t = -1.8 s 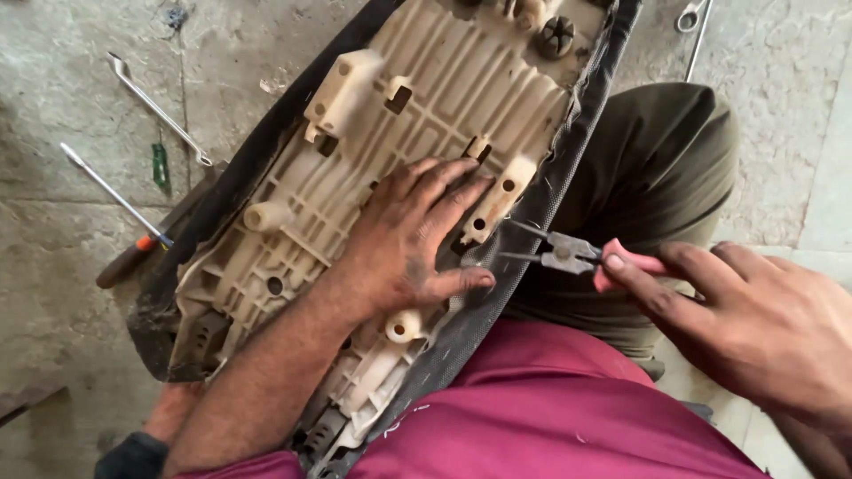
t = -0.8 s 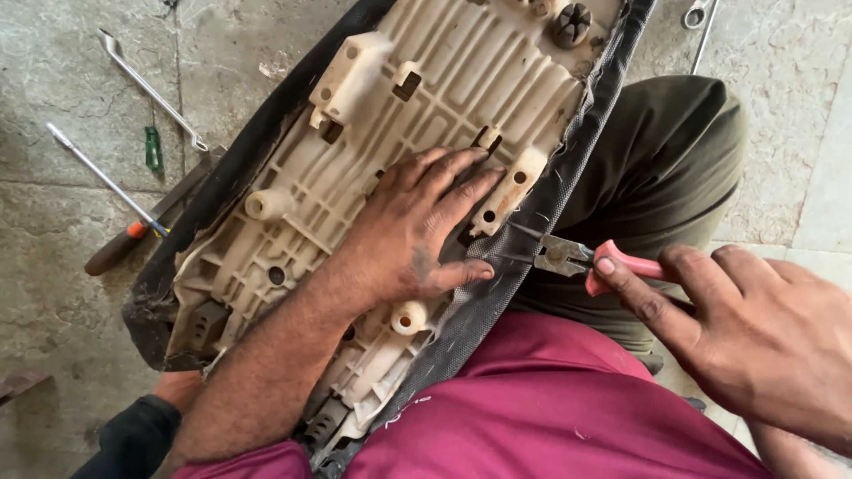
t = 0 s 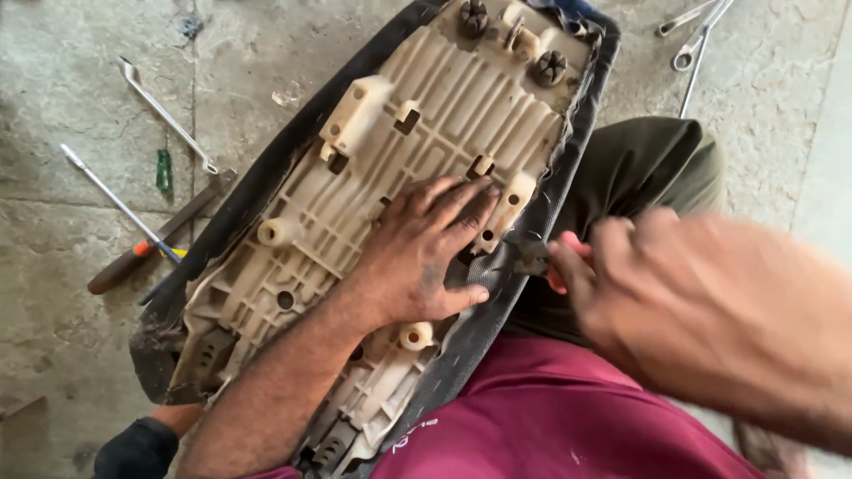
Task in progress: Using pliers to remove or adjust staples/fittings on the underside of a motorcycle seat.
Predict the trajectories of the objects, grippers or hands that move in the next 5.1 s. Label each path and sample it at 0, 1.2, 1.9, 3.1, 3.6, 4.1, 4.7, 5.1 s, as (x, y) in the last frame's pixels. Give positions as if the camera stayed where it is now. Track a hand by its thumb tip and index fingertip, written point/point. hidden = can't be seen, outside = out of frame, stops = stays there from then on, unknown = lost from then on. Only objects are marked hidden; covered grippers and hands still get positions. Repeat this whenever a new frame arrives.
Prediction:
red-handled pliers: (564, 258) (614, 277) (611, 282) (610, 271) (585, 251) hidden hidden hidden
motorcycle seat with beige plastic base: (383, 229) (405, 217) (426, 219) (401, 222) (399, 222) (396, 211) (385, 224) (388, 230)
left hand: (480, 299)/(489, 190) (496, 319)/(499, 190) (476, 272)/(483, 190) (351, 155)/(292, 99) (357, 156)/(297, 103) (353, 147)/(302, 103) (352, 154)/(301, 106) (355, 157)/(303, 108)
right hand: (598, 299)/(610, 239) (679, 317)/(612, 260) (677, 327)/(609, 268) (669, 314)/(602, 258) (629, 279)/(588, 232) (579, 240)/(564, 198) (595, 198)/(592, 169) (602, 228)/(608, 207)

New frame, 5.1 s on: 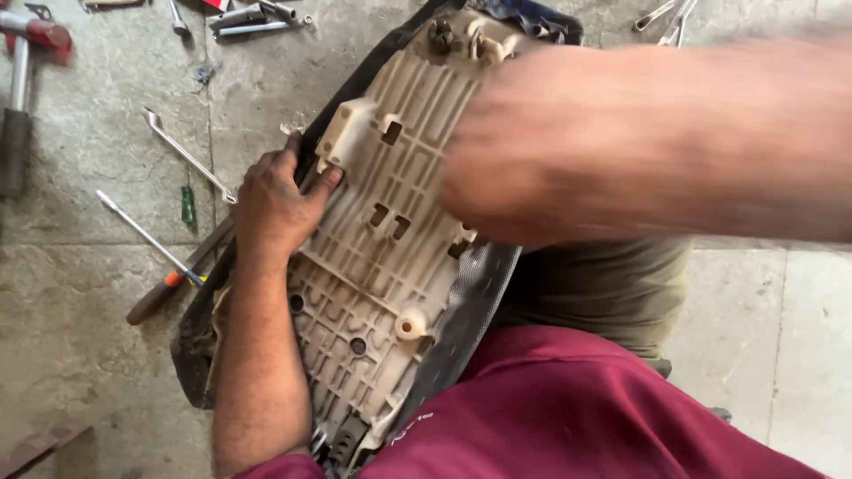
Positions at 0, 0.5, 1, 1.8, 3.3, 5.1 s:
red-handled pliers: hidden (444, 193) (481, 138) (583, 146) (532, 151) hidden
motorcycle seat with beige plastic base: (381, 237) (371, 239) (369, 241) (371, 266) (394, 214) hidden
left hand: (341, 172)/(290, 134) (330, 171)/(292, 144) (329, 177)/(282, 141) (487, 260)/(474, 248) (501, 229)/(494, 177) unknown
right hand: (553, 203)/(559, 184) (465, 99)/(476, 89) (453, 55)/(460, 56) (607, 160)/(579, 147) (516, 185)/(531, 159) unknown

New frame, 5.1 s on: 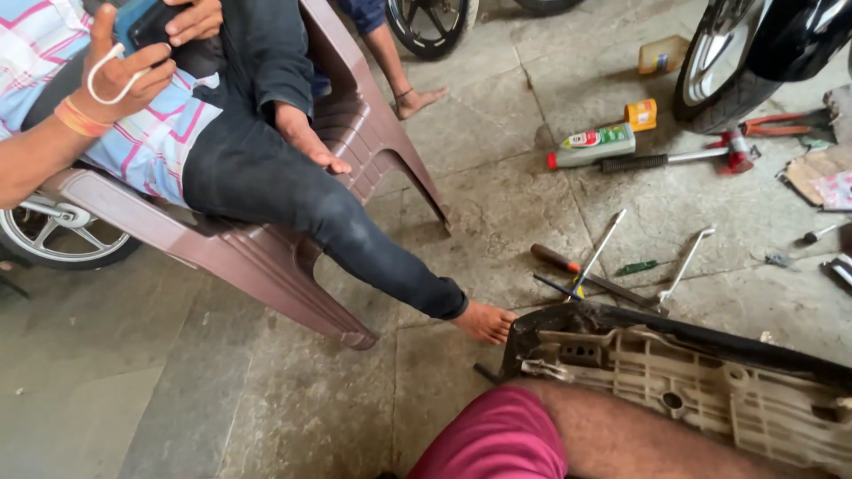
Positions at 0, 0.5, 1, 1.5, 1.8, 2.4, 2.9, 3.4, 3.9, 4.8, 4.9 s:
motorcycle seat with beige plastic base: hidden hidden (749, 426) (811, 457) (822, 460) (821, 459) (805, 439) outside outside (835, 430) (846, 435)

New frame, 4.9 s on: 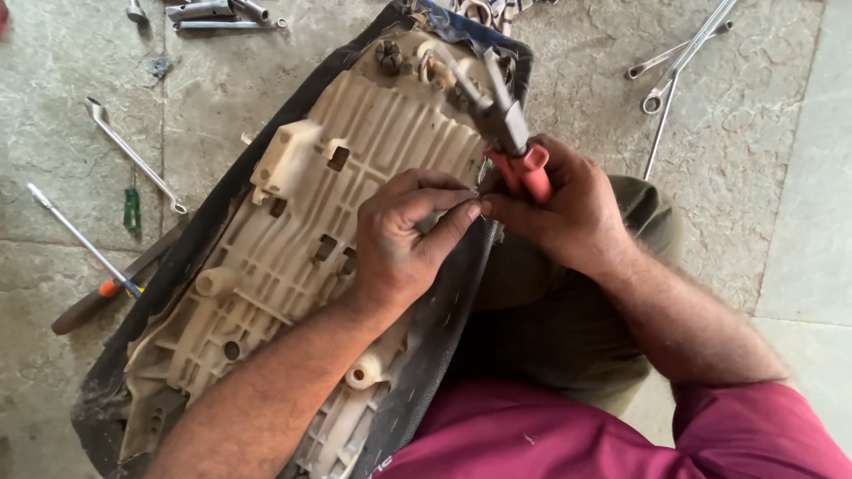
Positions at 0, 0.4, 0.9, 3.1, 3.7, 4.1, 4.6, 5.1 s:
red-handled pliers: (520, 157) (622, 57) (584, 105) hidden (710, 177) (558, 313) (551, 309) (548, 305)
motorcycle seat with beige plastic base: (322, 263) (315, 260) (322, 260) (234, 322) (300, 301) (314, 303) stops
left hand: (474, 208)/(470, 198) (470, 227)/(469, 201) (463, 223)/(468, 201) (230, 297)/(183, 252) (436, 323)/(419, 215) (445, 341)/(429, 215) (454, 303)/(443, 227) (454, 332)/(433, 214)
right hand: (487, 212)/(500, 165) (589, 106)/(607, 63) (572, 132)/(593, 119) unknown

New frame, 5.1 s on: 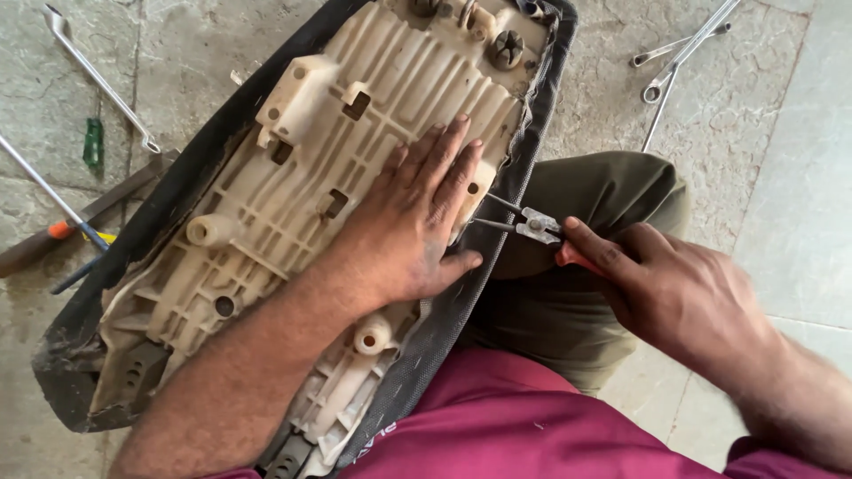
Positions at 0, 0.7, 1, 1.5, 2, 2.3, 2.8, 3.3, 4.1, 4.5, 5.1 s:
red-handled pliers: (570, 242) (525, 193) (592, 202) (578, 216) (549, 229) (536, 236) (516, 182) (466, 221) (660, 154) (628, 172) (432, 182)
motorcycle seat with beige plastic base: (333, 226) (322, 227) (318, 227) (314, 229) (311, 229) (309, 229) (320, 232) (330, 230) (348, 222) (341, 243) (341, 243)
left hand: (474, 265)/(468, 138) (466, 278)/(464, 137) (467, 273)/(478, 144) (490, 267)/(511, 157) (512, 255)/(538, 179) (503, 215)/(539, 186) (478, 218)/(515, 160) (485, 252)/(508, 137) (490, 229)/(505, 133) (525, 268)/(532, 166) (458, 182)/(427, 141)
right hand: (595, 279)/(566, 217) (621, 184)/(560, 139) (650, 221)/(610, 138) (684, 280)/(642, 226) (609, 312)/(588, 256) (530, 331)/(562, 245) (508, 209)/(651, 51) (410, 232)/(512, 51) (704, 132)/(769, 3) outside (550, 222)/(602, 144)

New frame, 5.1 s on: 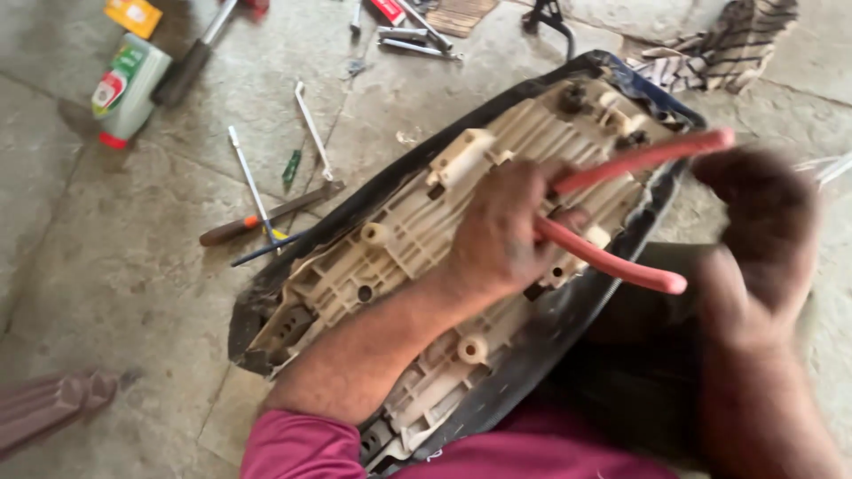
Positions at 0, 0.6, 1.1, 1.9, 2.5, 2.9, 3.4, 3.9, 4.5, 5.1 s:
red-handled pliers: (566, 210) (539, 175) (550, 177) (563, 180) (553, 179) stops
motorcycle seat with beige plastic base: (466, 263) (448, 241) (452, 239) (438, 238) stops
left hand: (589, 215)/(571, 176) (562, 180)/(545, 140) (569, 185)/(554, 141) (576, 189)/(561, 146) (567, 187)/(550, 151) (567, 190)/(554, 150) (562, 188)/(546, 150) (562, 194)/(550, 154) stops
right hand: (689, 246)/(754, 190) (598, 263)/(612, 243) (605, 268)/(614, 238) (585, 279)/(598, 269) (590, 253)/(600, 237) (603, 240)/(615, 228) (600, 246)/(609, 232) (598, 247)/(603, 237) (608, 241)/(612, 225) (607, 239)/(609, 223)

